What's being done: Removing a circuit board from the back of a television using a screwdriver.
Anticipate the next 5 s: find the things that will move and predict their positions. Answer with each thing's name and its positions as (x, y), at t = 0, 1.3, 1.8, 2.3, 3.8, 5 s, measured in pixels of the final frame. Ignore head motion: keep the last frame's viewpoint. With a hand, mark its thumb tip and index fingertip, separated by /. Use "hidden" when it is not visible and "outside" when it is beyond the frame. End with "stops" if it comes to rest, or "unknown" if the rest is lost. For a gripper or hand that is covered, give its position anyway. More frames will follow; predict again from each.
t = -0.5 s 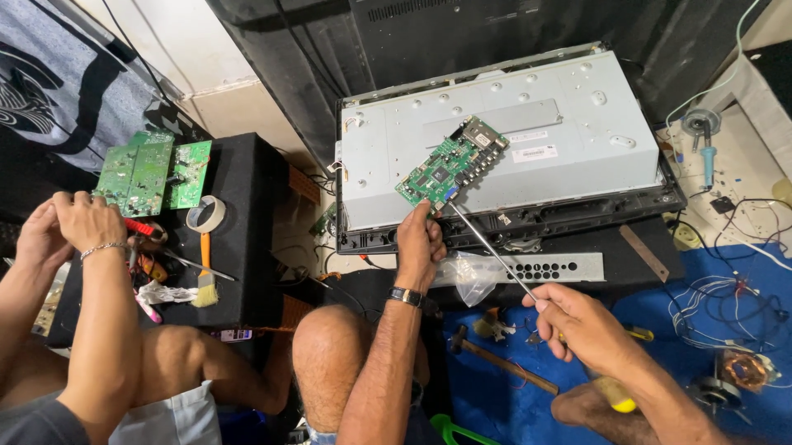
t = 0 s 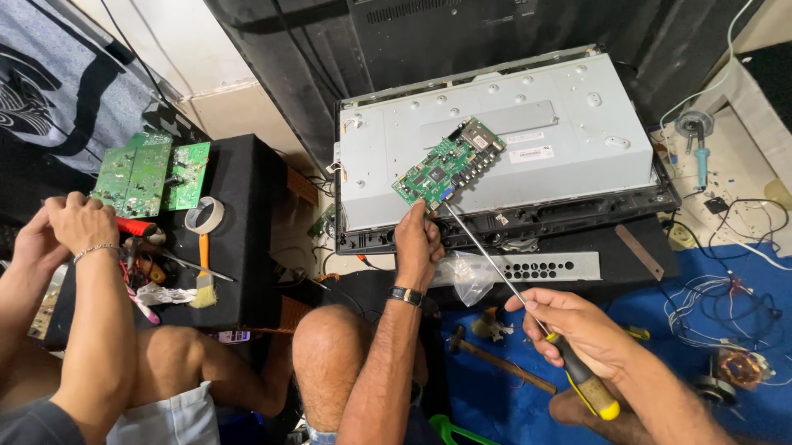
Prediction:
green circuit board with blue port: (449, 164) (458, 155) (464, 155) (462, 153) (467, 154) (469, 153)
long yellow and black screwdriver: (528, 309) (509, 304) (516, 300) (508, 297) (514, 297) (505, 299)
left hand: (418, 201)/(435, 215) (418, 142)/(405, 143) (436, 155)/(415, 151) stops
right hand: (530, 305)/(510, 308) (529, 362)/(537, 322) (539, 348)/(542, 315) (540, 338)/(529, 317) (524, 341)/(536, 319) (510, 320)/(503, 323)

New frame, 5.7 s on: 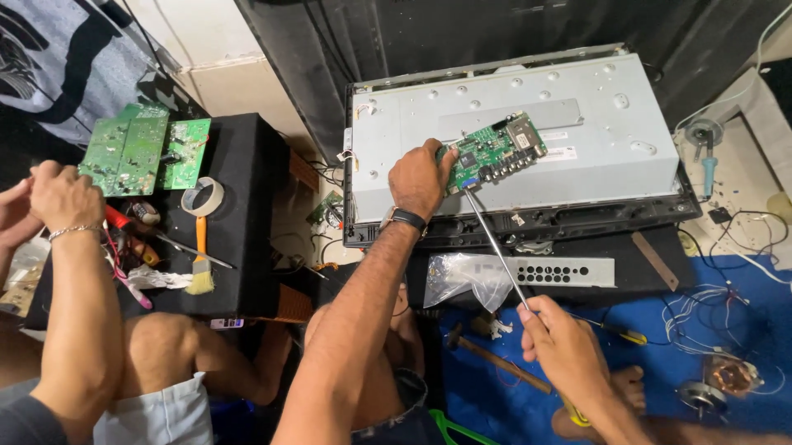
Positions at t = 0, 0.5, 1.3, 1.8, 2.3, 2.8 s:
long yellow and black screwdriver: (525, 305) (523, 305) (520, 306) (515, 313) (535, 321) (558, 317)
right hand: (522, 319)/(514, 319) (519, 308)/(511, 304) (514, 295)/(500, 303) (514, 292)/(497, 301) (527, 297)/(508, 304) (556, 369)/(548, 348)

